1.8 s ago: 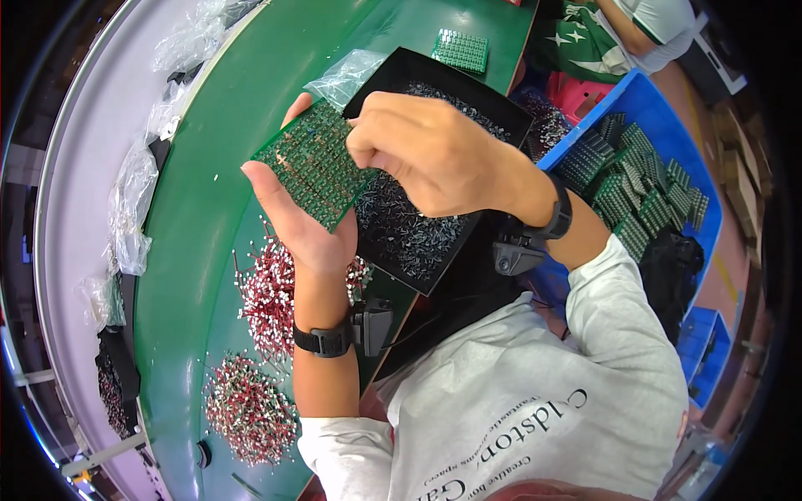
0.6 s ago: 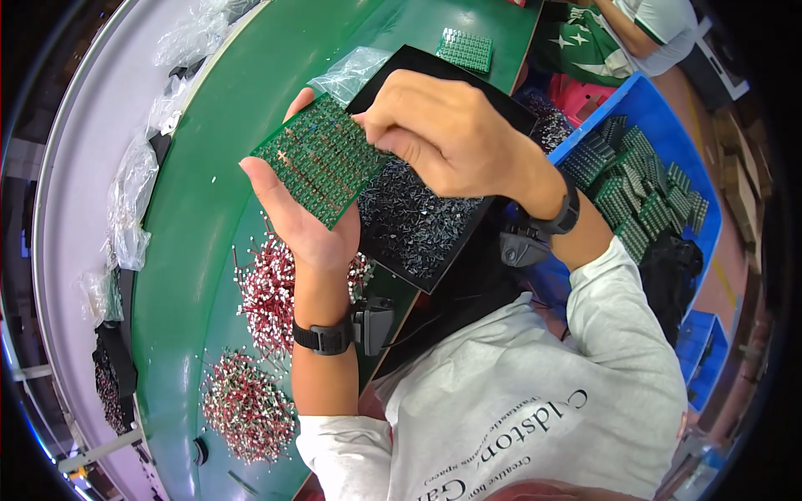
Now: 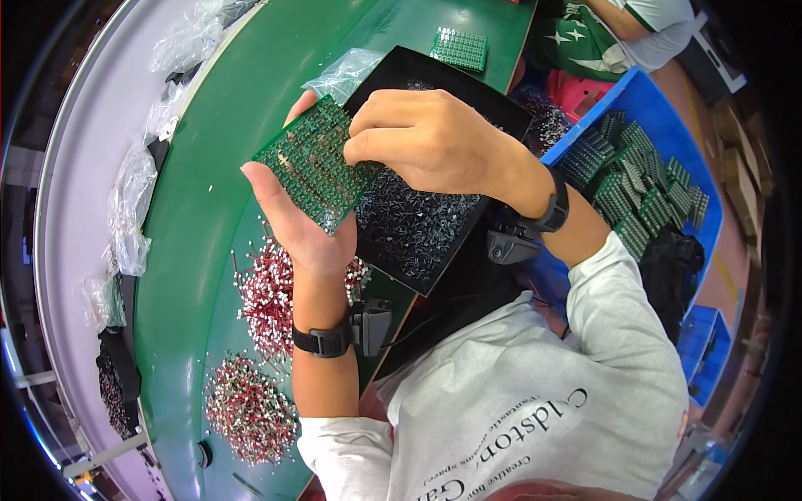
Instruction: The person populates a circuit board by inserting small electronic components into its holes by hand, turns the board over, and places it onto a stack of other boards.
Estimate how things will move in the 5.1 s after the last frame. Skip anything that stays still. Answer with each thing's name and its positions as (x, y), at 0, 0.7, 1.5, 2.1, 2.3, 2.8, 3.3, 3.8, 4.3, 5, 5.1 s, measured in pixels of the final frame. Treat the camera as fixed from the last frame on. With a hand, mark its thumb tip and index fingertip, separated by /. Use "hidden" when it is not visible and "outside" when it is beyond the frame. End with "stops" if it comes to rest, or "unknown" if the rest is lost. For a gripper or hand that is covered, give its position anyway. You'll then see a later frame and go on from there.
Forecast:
left hand: (230, 165)/(307, 98) (231, 166)/(303, 98) (230, 167)/(303, 100) (224, 173)/(299, 97) (225, 172)/(296, 100) (228, 168)/(298, 99) (223, 173)/(302, 100) (224, 171)/(299, 100) (224, 174)/(309, 98) (220, 177)/(305, 97) (217, 176)/(299, 98)
right hand: (380, 155)/(360, 154) (379, 161)/(361, 159) (383, 164)/(364, 163) (373, 172)/(369, 160) (372, 172)/(367, 167) (374, 145)/(369, 138) (379, 133)/(371, 128) (379, 141)/(368, 136) (381, 125)/(368, 122) (381, 125)/(379, 120) (382, 134)/(380, 130)

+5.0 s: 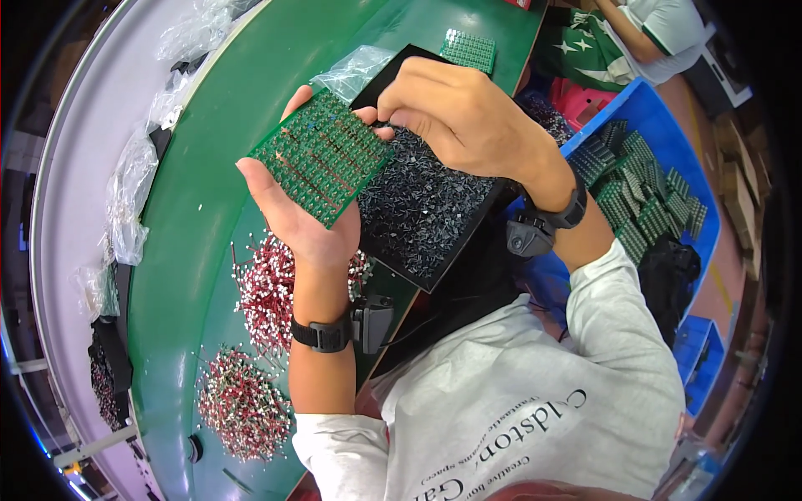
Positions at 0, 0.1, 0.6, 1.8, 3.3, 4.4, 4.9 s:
green circuit board: (320, 155) (320, 155) (318, 157) (327, 162) (331, 168) (378, 129) (389, 136)
left hand: (230, 160)/(320, 87) (227, 159)/(314, 87) (228, 162)/(312, 89) (273, 164)/(327, 92) (399, 191)/(265, 90) (401, 141)/(366, 77) (408, 151)/(380, 93)
right hand: (395, 119)/(393, 113) (395, 128)/(394, 123) (400, 122)/(393, 122) (451, 61)/(459, 57) (378, 179)/(357, 155) (410, 133)/(405, 123) (416, 133)/(417, 132)

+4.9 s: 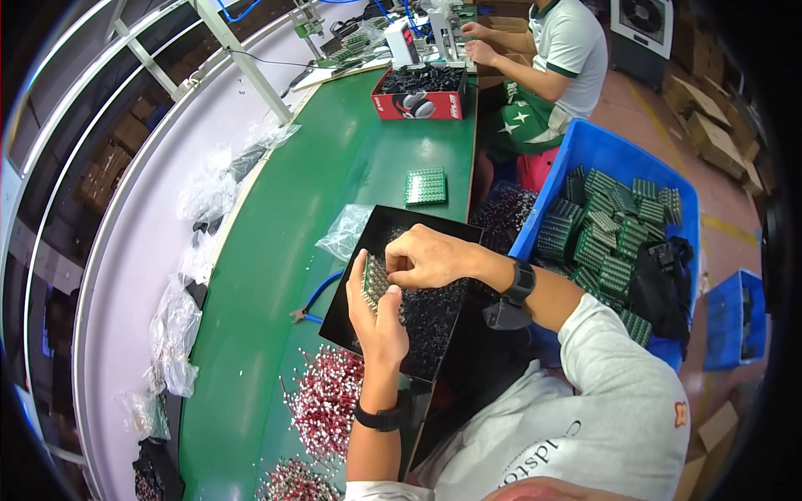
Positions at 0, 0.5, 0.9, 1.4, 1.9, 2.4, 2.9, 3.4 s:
green circuit board: (377, 283) (378, 288) (376, 285) (377, 288) (376, 286) (375, 291) (362, 293) (382, 285)
left hand: (391, 291)/(364, 253) (389, 291)/(364, 249) (389, 293)/(365, 251) (387, 292)/(365, 252) (384, 291)/(360, 252) (377, 294)/(361, 256) (346, 295)/(349, 248) (392, 295)/(366, 245)
right hand: (395, 276)/(397, 273) (386, 272)/(380, 264) (383, 268)/(387, 265) (385, 270)/(387, 264) (390, 272)/(395, 271) (388, 280)/(393, 276) (394, 258)/(395, 259) (387, 256)/(381, 247)

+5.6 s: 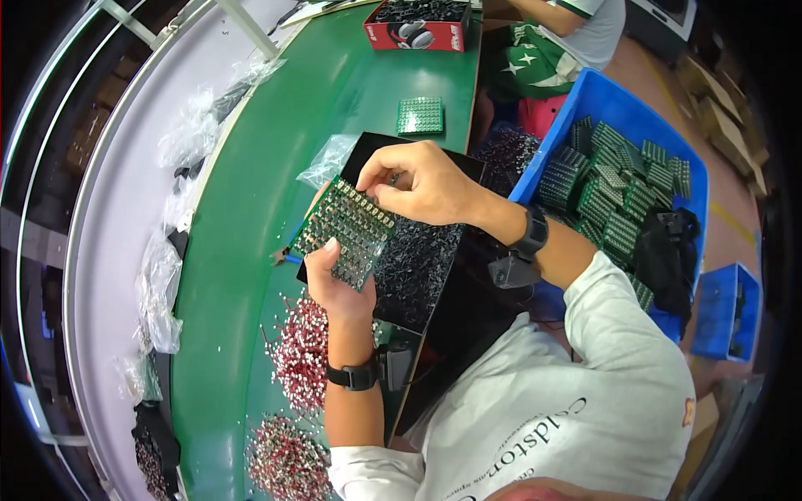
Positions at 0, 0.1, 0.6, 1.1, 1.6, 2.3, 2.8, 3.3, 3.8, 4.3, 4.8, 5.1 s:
green circuit board: (343, 232) (347, 233) (359, 224) (384, 211) (378, 210) (353, 231) (345, 236) (350, 234) (349, 236) (343, 237) (329, 242) (330, 243)
left hand: (327, 241)/(328, 191) (327, 243)/(331, 192) (383, 236)/(350, 181) (411, 232)/(359, 173) (402, 230)/(353, 169) (316, 233)/(341, 175) (297, 240)/(319, 183) (304, 240)/(325, 185) (307, 243)/(316, 187) (297, 243)/(307, 190) (288, 250)/(300, 194) (282, 253)/(298, 193)
right hand: (376, 189)/(365, 188) (377, 192)/(367, 190) (370, 197)/(364, 187) (400, 171)/(396, 164) (394, 179)/(384, 170) (375, 204)/(367, 195) (379, 200)/(377, 190) (364, 224)/(362, 213) (371, 236)/(363, 219) (371, 239)/(363, 221) (375, 225)/(376, 216) (371, 237)/(370, 229)

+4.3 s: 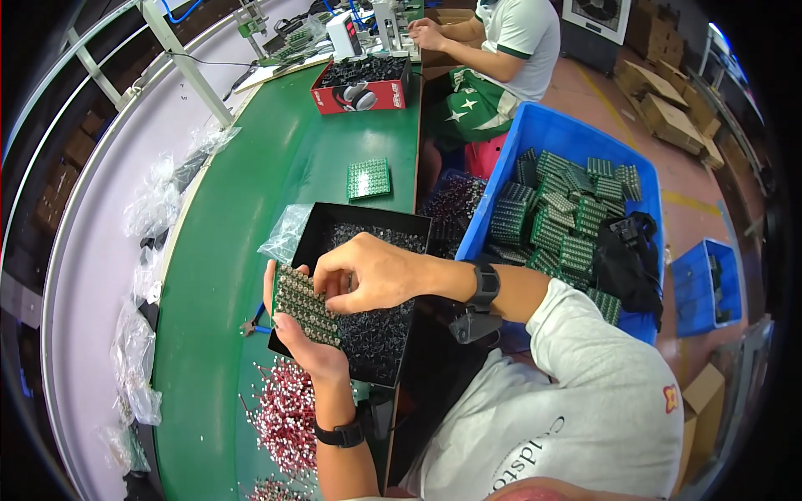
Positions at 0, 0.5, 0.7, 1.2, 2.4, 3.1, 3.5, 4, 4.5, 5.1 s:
left hand: (265, 316)/(267, 264) (257, 322)/(261, 268) (252, 326)/(260, 267) (250, 326)/(270, 260) (288, 305)/(294, 253) (279, 310)/(281, 259) (273, 314)/(276, 260) (265, 316)/(268, 263) (261, 321)/(267, 266) (245, 328)/(267, 262)
right hand: (332, 305)/(322, 288) (334, 292)/(334, 283) (331, 303)/(330, 296) (326, 293)/(316, 281) (322, 298)/(318, 286) (326, 306)/(321, 290) (327, 299)/(325, 291) (325, 313)/(323, 301) stops

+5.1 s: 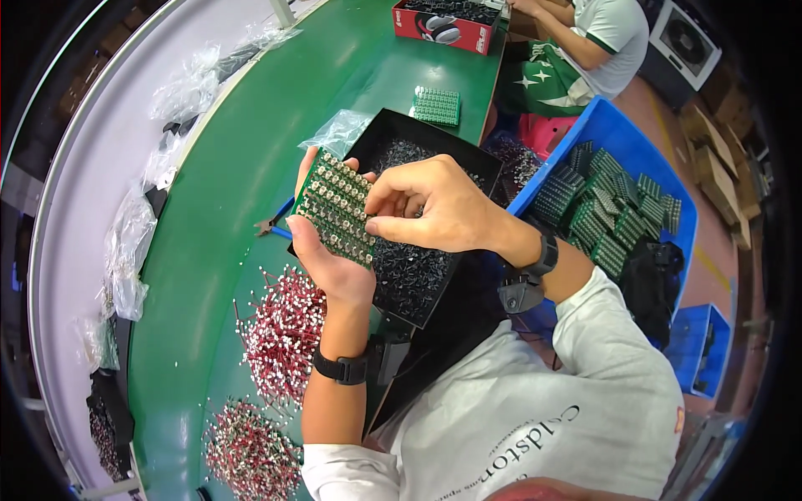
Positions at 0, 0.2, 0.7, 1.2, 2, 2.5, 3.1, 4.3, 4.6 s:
green circuit board: (336, 209) (349, 210) (357, 208) (377, 207) (360, 206) (360, 207) (345, 208) stops
left hand: (274, 216)/(317, 150) (294, 216)/(330, 148) (291, 211)/(335, 145) (340, 228)/(361, 149) (321, 212)/(343, 152) (316, 212)/(331, 151) (286, 217)/(311, 156) (288, 217)/(315, 158) (297, 217)/(317, 158)
right hand: (377, 229)/(373, 214) (371, 217)/(372, 203) (382, 204)/(377, 186) (383, 215)/(380, 197) (371, 217)/(370, 204) (374, 220)/(369, 197) (377, 221)/(368, 206) (368, 231)/(365, 216) (372, 232)/(370, 221)

